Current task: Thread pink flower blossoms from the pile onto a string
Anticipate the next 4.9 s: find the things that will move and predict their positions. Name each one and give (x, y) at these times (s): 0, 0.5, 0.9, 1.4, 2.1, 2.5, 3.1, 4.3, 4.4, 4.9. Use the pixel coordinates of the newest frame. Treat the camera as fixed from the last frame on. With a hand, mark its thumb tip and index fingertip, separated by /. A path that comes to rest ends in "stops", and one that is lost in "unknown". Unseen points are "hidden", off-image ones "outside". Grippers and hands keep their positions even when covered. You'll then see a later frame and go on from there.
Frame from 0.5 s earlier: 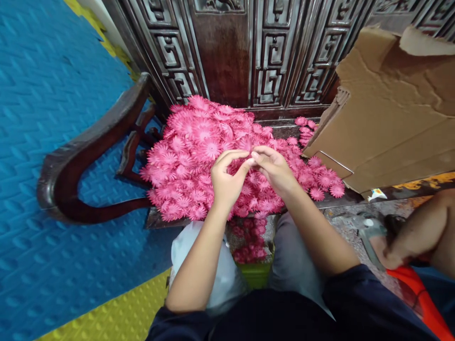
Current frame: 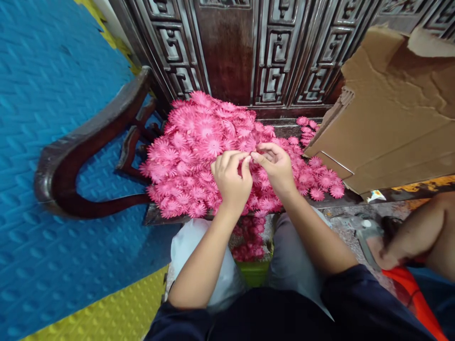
stack of pink blossoms: (250, 153) (247, 150) (249, 154) (251, 152) (254, 149) (264, 138) (253, 153) (263, 137) (256, 142) (252, 151)
pink flower blossom: hidden hidden hidden hidden (242, 149) (211, 132) (215, 132) hidden hidden hidden
left hand: (248, 157)/(249, 157) (250, 155)/(249, 161) (256, 160)/(250, 159) (255, 158)/(250, 158) (236, 147)/(233, 155) (207, 135)/(199, 130) (255, 154)/(251, 153) (200, 131)/(195, 127) (220, 135)/(215, 131) (255, 153)/(252, 157)
right hand: (252, 154)/(258, 149) (252, 153)/(251, 158) (254, 152)/(253, 161) (256, 151)/(252, 159) (265, 145)/(262, 154) (274, 139)/(270, 143) (258, 154)/(258, 153) (272, 140)/(272, 144) (266, 143)/(266, 146) (258, 153)/(259, 155)

